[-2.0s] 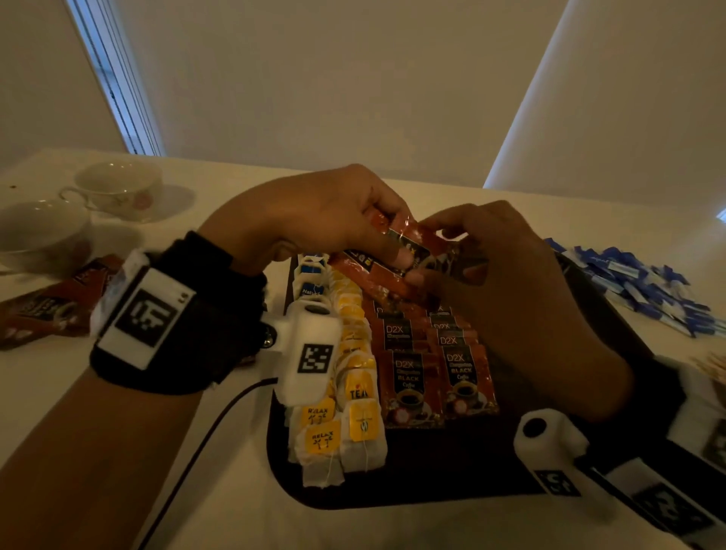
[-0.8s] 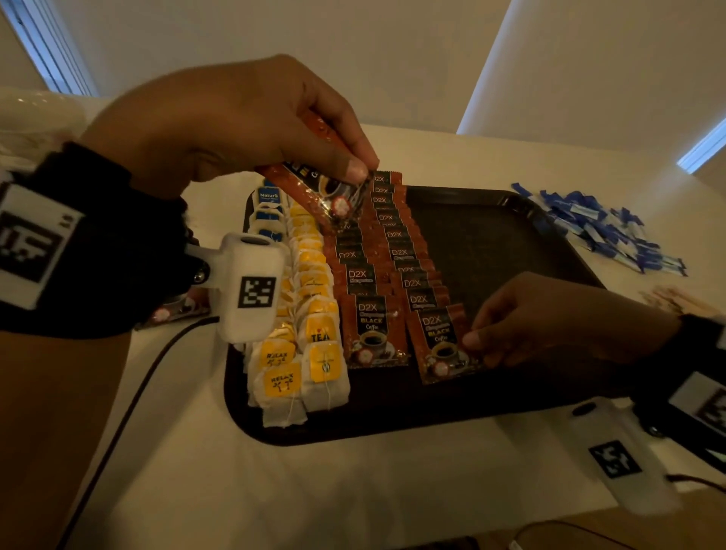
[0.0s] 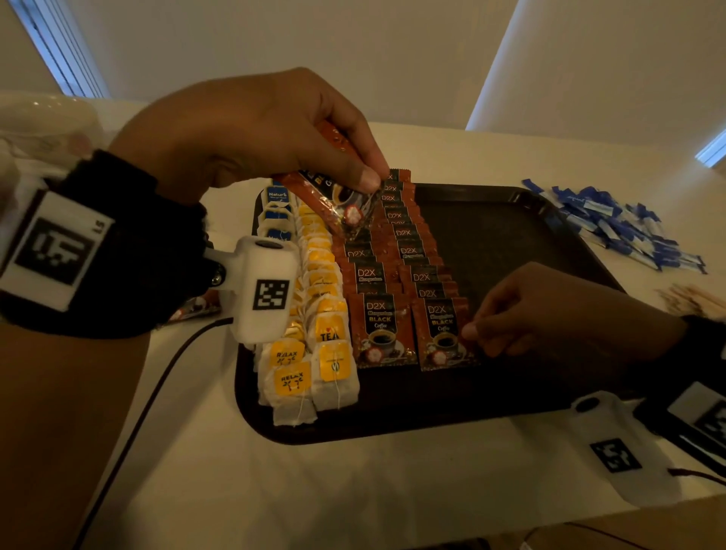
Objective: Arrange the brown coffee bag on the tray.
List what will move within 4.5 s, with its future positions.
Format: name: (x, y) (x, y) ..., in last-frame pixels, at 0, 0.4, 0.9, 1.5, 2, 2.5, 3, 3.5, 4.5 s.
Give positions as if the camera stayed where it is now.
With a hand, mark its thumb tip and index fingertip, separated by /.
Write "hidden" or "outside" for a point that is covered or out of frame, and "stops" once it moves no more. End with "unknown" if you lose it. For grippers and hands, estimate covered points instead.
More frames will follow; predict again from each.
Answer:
brown coffee sachet: (340, 187) (360, 212) (377, 202) (384, 223) (385, 248) (400, 359) (384, 354) stops
brown coffee sachet: (318, 193) (343, 219) (350, 221) (351, 211) (373, 175) (355, 144) (356, 145) (371, 193) (450, 351)
left hand: (380, 181)/(391, 172) (405, 210)/(410, 198) (374, 210)/(410, 199) (381, 218)/(414, 194) (403, 214)/(422, 187) (366, 141)/(399, 119) (368, 141)/(398, 117) (382, 196)/(390, 177) (363, 132)/(375, 118)
right hand: (467, 329)/(469, 332) (394, 200)/(414, 174) (364, 229)/(389, 172) (396, 211)/(407, 179) (420, 245)/(413, 229) (430, 351)/(422, 319) (403, 348)/(401, 320) (404, 197)/(414, 191) (470, 355)/(477, 361)

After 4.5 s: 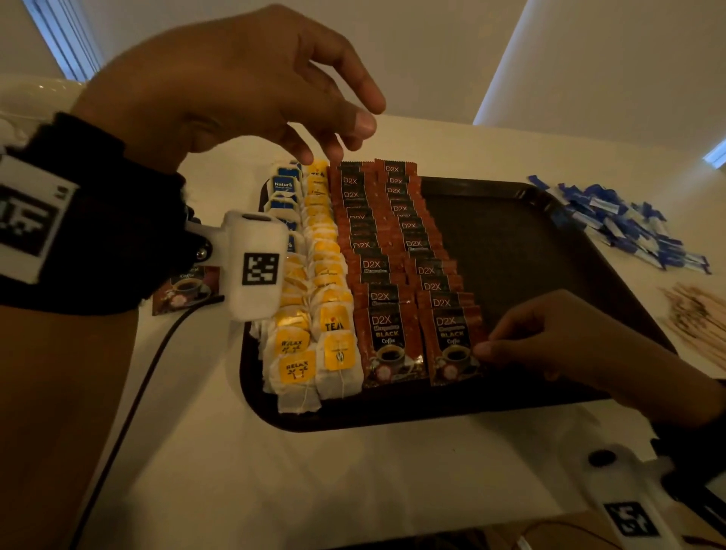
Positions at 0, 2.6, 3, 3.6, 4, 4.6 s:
brown coffee sachet: (454, 345) (436, 340) (436, 340) (441, 330) (443, 336) (459, 345)
brown coffee sachet: hidden hidden hidden (175, 292) (183, 294) (291, 216)

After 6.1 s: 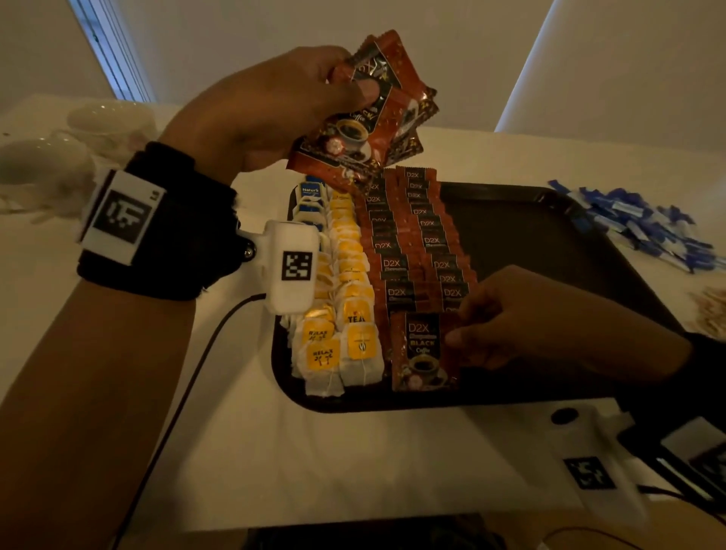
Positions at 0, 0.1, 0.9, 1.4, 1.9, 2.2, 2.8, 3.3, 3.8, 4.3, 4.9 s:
brown coffee sachet: (363, 113) (366, 117) (387, 148) (398, 169) (479, 220) (500, 348) (488, 352) (476, 349) (482, 343) stops
brown coffee sachet: hidden hidden hidden hidden (406, 113) (402, 108) (402, 114) (404, 115) (412, 135) (424, 177) (445, 303)
brown coffee sachet: (335, 153) (337, 157) (352, 190) (355, 182) (358, 164) (350, 157) (350, 161) (352, 162) (358, 180) (360, 201) (332, 166)
left hand: (378, 81)/(381, 86) (380, 86)/(385, 91) (404, 134)/(408, 138) (413, 110)/(416, 137) (388, 117)/(401, 109) (383, 108)/(396, 103) (384, 116)/(398, 108) (388, 116)/(399, 112) (402, 137)/(409, 132) (412, 174)/(420, 169) (374, 130)/(379, 122)
right hand: (446, 337)/(445, 338) (439, 336)/(443, 343) (412, 181)/(421, 211) (402, 193)/(404, 206) (506, 240)/(501, 227) (528, 348)/(524, 342) (515, 356)/(514, 349) (479, 347)/(504, 358) (480, 233)/(485, 246) (449, 153)/(457, 157) (473, 294)/(467, 296)

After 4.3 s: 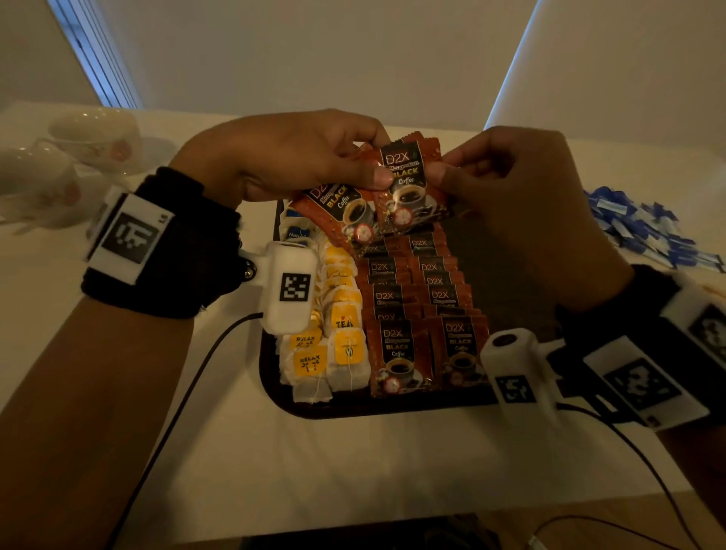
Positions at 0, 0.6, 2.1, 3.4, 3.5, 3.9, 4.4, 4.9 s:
brown coffee sachet: (406, 184) (431, 309) (383, 338) (393, 355) stops
brown coffee sachet: hidden (376, 138) (370, 142) (387, 200) (393, 208) (435, 213) (481, 355) (460, 342)
brown coffee sachet: (344, 209) (315, 173) (309, 176) (318, 216) (324, 223) (329, 217) (323, 210) (318, 207)
left hand: (394, 181)/(403, 175) (356, 137)/(361, 129) (355, 142)/(362, 134) (374, 192)/(384, 184) (383, 201)/(393, 193) (381, 202)/(400, 182) (389, 200)/(393, 178) (367, 190)/(384, 171)
right hand: (430, 159)/(440, 163) (459, 298)/(453, 300) (379, 350)/(382, 319) (427, 197)/(441, 164) (418, 199)/(429, 180) (465, 217)/(462, 211) (503, 357)/(508, 355) (479, 348)/(481, 334)

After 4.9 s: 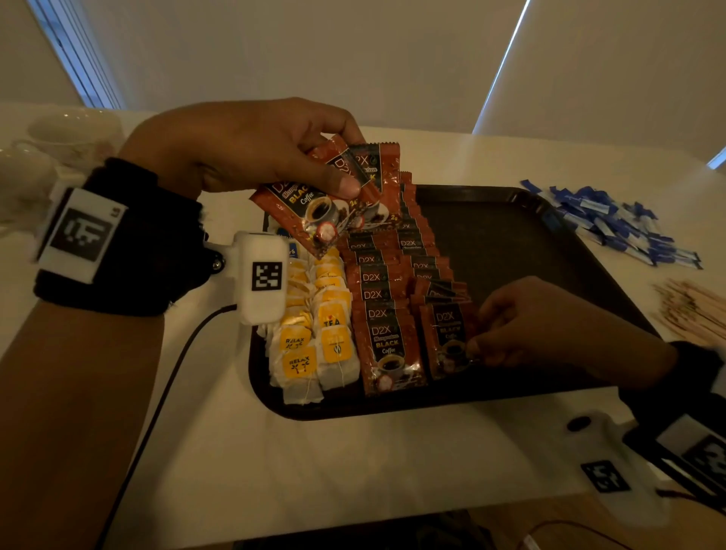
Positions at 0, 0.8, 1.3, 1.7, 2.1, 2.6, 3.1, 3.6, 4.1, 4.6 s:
brown coffee sachet: (377, 174) (376, 175) (370, 169) (367, 166) (364, 164) (365, 164) (365, 164) (356, 158) (352, 155) (349, 155)
brown coffee sachet: (345, 169) (345, 170) (339, 164) (337, 160) (334, 159) (335, 159) (334, 158) (328, 154) (325, 150) (323, 150)
brown coffee sachet: (306, 208) (305, 210) (300, 204) (298, 202) (296, 199) (297, 199) (296, 198) (291, 195) stops
left hand: (355, 189)/(372, 171) (356, 192)/(370, 173) (348, 185)/(363, 167) (348, 182)/(363, 164) (346, 182)/(362, 165) (346, 181)/(362, 163) (345, 180)/(361, 160) (341, 174)/(358, 156) (337, 169)/(354, 149) (335, 170)/(353, 151)
right hand: (467, 345)/(469, 331) (441, 314)/(458, 322) (437, 372)/(421, 261) (429, 351)/(421, 264) (426, 336)/(418, 254) (405, 354)/(397, 270) (388, 302)/(380, 277) (380, 299)/(382, 280) (374, 312)/(376, 291) (359, 291)/(364, 279)

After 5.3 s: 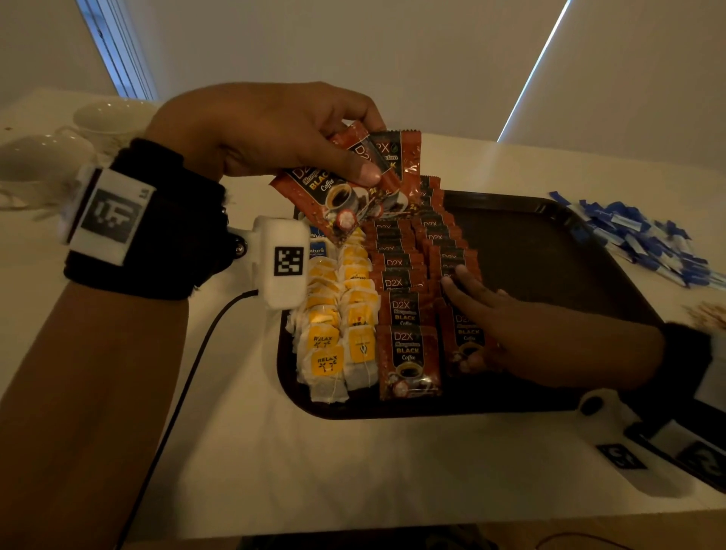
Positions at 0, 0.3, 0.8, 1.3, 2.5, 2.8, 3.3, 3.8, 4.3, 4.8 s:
brown coffee sachet: (397, 163) (397, 166) (403, 170) (449, 210) (466, 339) (466, 317) stops
brown coffee sachet: (366, 158) (366, 159) (373, 163) (397, 184) (385, 164) (402, 192) (465, 217) (485, 360) (479, 362) (479, 362)
brown coffee sachet: (327, 195) (326, 196) (333, 202) (347, 219) (336, 203) (350, 220) (362, 224) (353, 212) (374, 234) (423, 270)
left hand: (378, 177)/(393, 159) (377, 177)/(392, 161) (383, 183)/(397, 167) (403, 210)/(425, 188) (389, 186)/(407, 166) (402, 214)/(425, 182) (410, 228)/(423, 193) (406, 209)/(419, 176) (433, 243)/(457, 193) (452, 267)/(488, 191)
right hand: (461, 362)/(444, 271) (452, 346)/(441, 259) (440, 289)/(445, 222) (475, 207)/(473, 214) (482, 325)/(488, 330) (494, 240)/(476, 242) (491, 221)/(491, 201) (466, 329)/(460, 323) (449, 219)/(447, 218) (460, 245)/(449, 244)

